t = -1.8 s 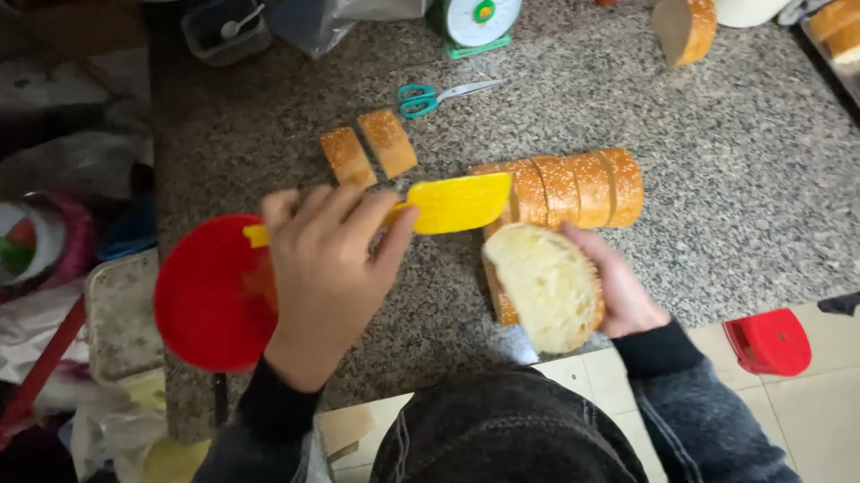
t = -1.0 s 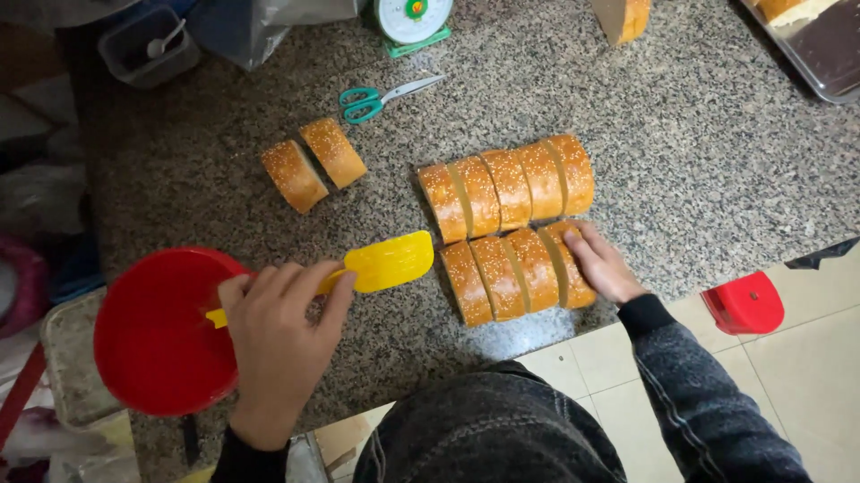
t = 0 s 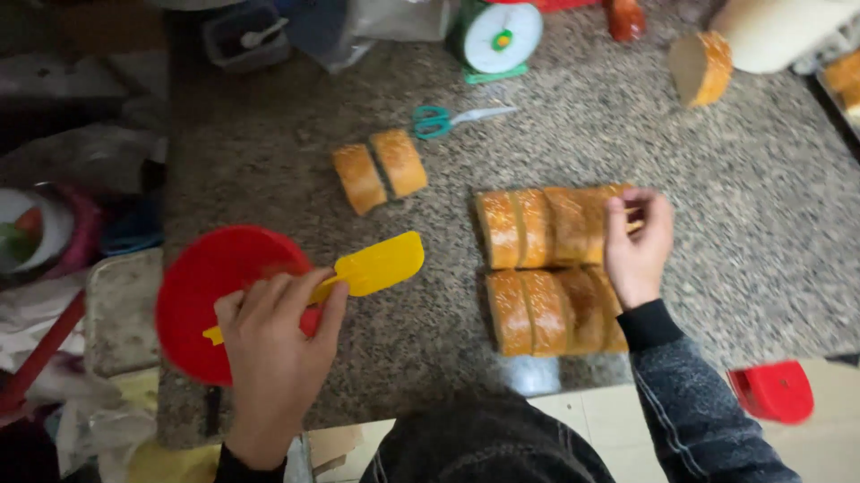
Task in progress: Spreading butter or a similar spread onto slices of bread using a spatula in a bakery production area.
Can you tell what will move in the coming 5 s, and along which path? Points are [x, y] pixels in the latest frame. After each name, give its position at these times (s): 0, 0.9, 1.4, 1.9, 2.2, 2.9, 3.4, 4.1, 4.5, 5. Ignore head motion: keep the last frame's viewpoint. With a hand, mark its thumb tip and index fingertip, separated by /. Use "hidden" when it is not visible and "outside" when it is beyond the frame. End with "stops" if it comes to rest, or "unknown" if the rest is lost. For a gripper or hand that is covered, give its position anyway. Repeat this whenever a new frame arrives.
yellow spatula: [349, 272] [378, 226] [398, 213] [370, 224] [318, 249] [135, 335] [161, 283] [218, 330] [284, 316] [280, 318]
sesame bread slice: [700, 67] [700, 54] [654, 63] [644, 53] [590, 65] [322, 279] [335, 333] [344, 311] [352, 308] [361, 316]
left hand: [342, 290]/[326, 278] [360, 237]/[356, 229] [382, 223]/[377, 216] [352, 236]/[346, 229] [302, 271]/[294, 257] [125, 356]/[133, 352] [142, 301]/[150, 304] [269, 327]/[280, 344] [260, 332]/[277, 346] [256, 332]/[270, 344]
right hand: [617, 201]/[625, 200] [706, 74]/[737, 68] [666, 55]/[689, 50] [623, 71]/[676, 35] [602, 66]/[616, 25] [360, 218]/[329, 240] [375, 272]/[356, 293] [378, 256]/[367, 268] [386, 257]/[377, 262] [393, 265]/[383, 270]

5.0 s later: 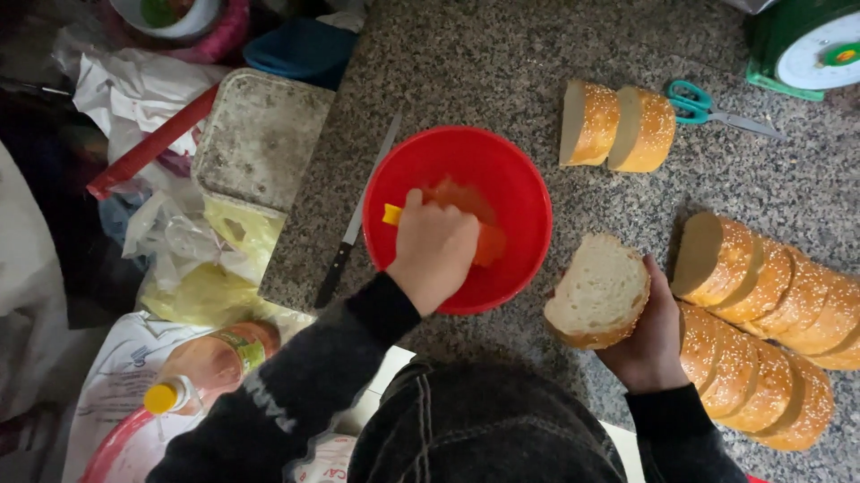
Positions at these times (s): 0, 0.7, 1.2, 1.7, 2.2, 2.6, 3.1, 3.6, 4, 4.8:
yellow spatula: [480, 240] [467, 230] [589, 224] [531, 234] [545, 216] [543, 236] [475, 237] [481, 242] [468, 234] [582, 266]
sesame bread slice: [598, 291] [602, 279] [590, 286] [603, 295] [613, 303] [609, 304] [623, 284] [617, 278] [604, 269] [632, 248]
left hand: [448, 242]/[455, 261] [448, 221]/[450, 225] [564, 226]/[557, 216] [526, 224]/[497, 237] [537, 204]/[510, 214] [535, 221]/[510, 231] [453, 236]/[456, 247] [448, 245]/[457, 262] [453, 239]/[445, 239] [565, 281]/[555, 256]
right hand: [647, 253]/[595, 243] [660, 237]/[601, 229] [653, 227]/[603, 216] [665, 235]/[597, 220] [673, 238]/[598, 234] [669, 236]/[598, 226] [676, 238]/[618, 224] [666, 242]/[604, 235] [672, 244]/[608, 231] [690, 222]/[632, 198]

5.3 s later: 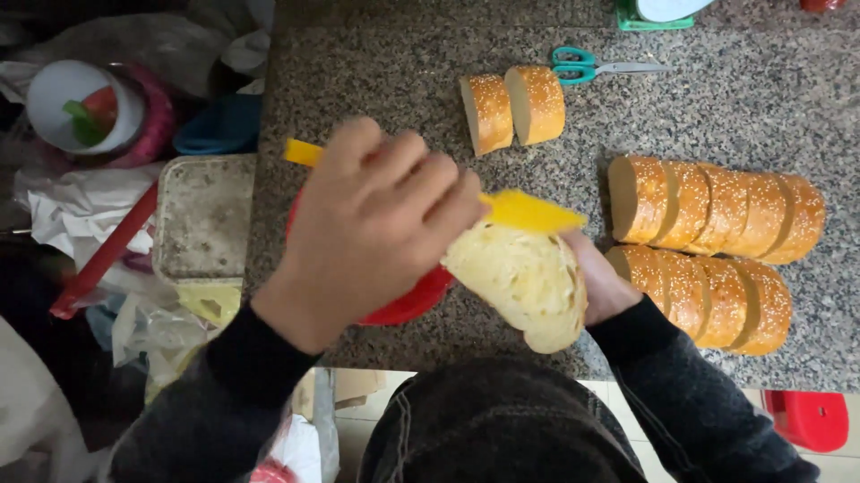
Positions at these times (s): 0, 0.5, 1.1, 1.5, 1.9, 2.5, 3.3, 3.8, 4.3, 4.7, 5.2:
yellow spatula: [500, 207] [515, 264] [478, 194] [451, 252] [463, 206] [449, 272] [387, 223] [356, 235] [391, 247] [337, 248] [400, 254]
sesame bread slice: [521, 279] [541, 265] [532, 273] [554, 252] [554, 247] [557, 234] [524, 200] [509, 229] [498, 226] [515, 242] [522, 250]
left hand: [489, 170]/[448, 185] [510, 259]/[484, 233] [470, 172]/[427, 200] [438, 234]/[415, 263] [445, 201]/[429, 190] [435, 261]/[422, 295] [363, 215]/[352, 233] [339, 231]/[324, 242] [366, 240]/[368, 249] [385, 262]/[392, 274] [379, 266]/[383, 273]
right hand: [521, 211]/[490, 229] [544, 198]/[504, 216] [553, 207]/[512, 218] [574, 186]/[527, 200] [570, 184]/[510, 201] [593, 178]/[550, 179] [532, 204]/[587, 161] [498, 265]/[539, 205] [478, 242]/[525, 170] [553, 202]/[525, 193] [554, 201]/[511, 210]

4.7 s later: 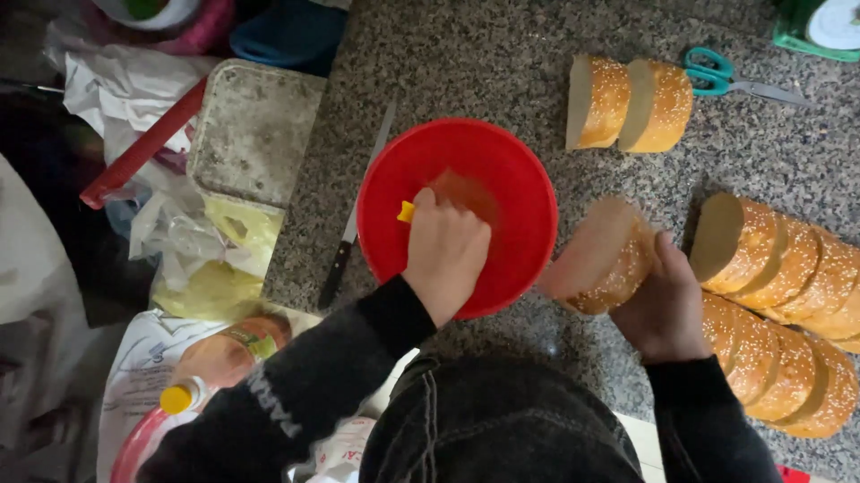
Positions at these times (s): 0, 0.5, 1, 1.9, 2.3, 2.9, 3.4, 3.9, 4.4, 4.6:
yellow spatula: [408, 212] [476, 237] [482, 224] [573, 251] [573, 238] [563, 237] [479, 226] [401, 206] [482, 242] [473, 237]
sesame bread slice: [601, 256] [612, 271] [625, 260] [617, 285] [615, 290] [617, 292] [634, 277] [632, 277] [621, 265] [628, 267]
left hand: [457, 241]/[458, 254] [451, 244]/[451, 252] [451, 216]/[448, 218] [552, 243]/[528, 239] [566, 224]/[528, 245] [550, 222]/[526, 244] [474, 205]/[427, 240] [464, 231]/[459, 267] [462, 227]/[453, 259] [455, 232]/[445, 253]
right hand: [668, 230]/[625, 206] [674, 231]/[610, 222] [704, 219]/[630, 204] [697, 234]/[630, 212] [694, 239]/[640, 208] [697, 239]/[626, 212] [712, 240]/[625, 216] [702, 246]/[633, 221] [689, 241]/[614, 218] [690, 240]/[618, 217]

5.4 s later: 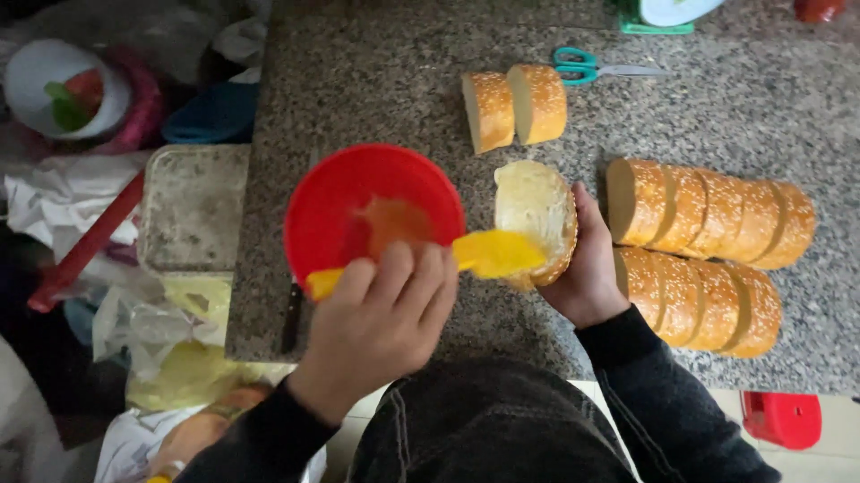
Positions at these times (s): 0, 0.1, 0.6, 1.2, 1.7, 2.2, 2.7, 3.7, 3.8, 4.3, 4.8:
yellow spatula: [468, 255] [448, 273] [502, 209] [504, 238] [515, 285] [692, 293] [707, 307] [750, 321] [756, 325] [734, 315] [624, 239]
sesame bread slice: [536, 221] [546, 224] [523, 283] [525, 302] [570, 297] [716, 298] [791, 310] [817, 329] [813, 327] [803, 323] [798, 324]
left hand: [448, 274]/[441, 252] [433, 297]/[423, 270] [484, 172]/[430, 208] [497, 228]/[446, 216] [499, 267]/[457, 281] [659, 277]/[639, 276] [694, 295]/[657, 318] [753, 318]/[714, 318] [762, 320]/[719, 317] [736, 311]/[696, 304] [615, 267]/[586, 237]
right hand: [576, 186]/[522, 182] [584, 185]/[529, 184] [527, 219]/[483, 212] [507, 232]/[477, 219] [601, 222]/[538, 233] [751, 242]/[674, 232] [832, 262]/[759, 248] [832, 297]/[795, 287] [826, 294]/[795, 282] [820, 291]/[791, 275] [802, 190]/[818, 177]

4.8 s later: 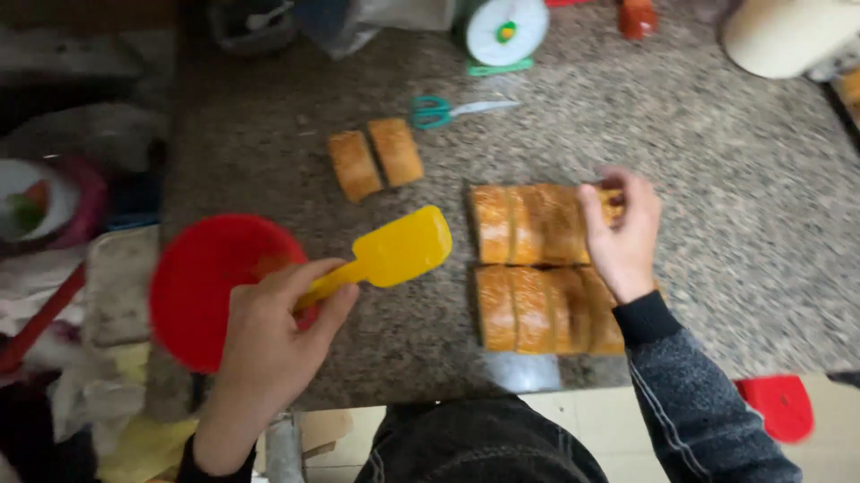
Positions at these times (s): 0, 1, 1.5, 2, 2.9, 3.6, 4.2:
yellow spatula: [371, 262] [148, 282] [159, 272] [209, 293] [260, 305] [248, 301] [189, 253]
sesame bread slice: [353, 164] [346, 165] [344, 216] [356, 206] [404, 282] [400, 286] [365, 278]
left hand: [352, 288]/[345, 264] [128, 309]/[132, 289] [136, 298]/[148, 281] [192, 300]/[191, 297] [235, 316]/[244, 324] [229, 304]/[235, 311] [170, 251]/[157, 250]
right hand: [586, 190]/[597, 176] [337, 193]/[343, 141] [315, 243]/[325, 193] [339, 236]/[344, 165] [395, 243]/[382, 248] [385, 246]/[373, 254] [358, 229]/[335, 232]

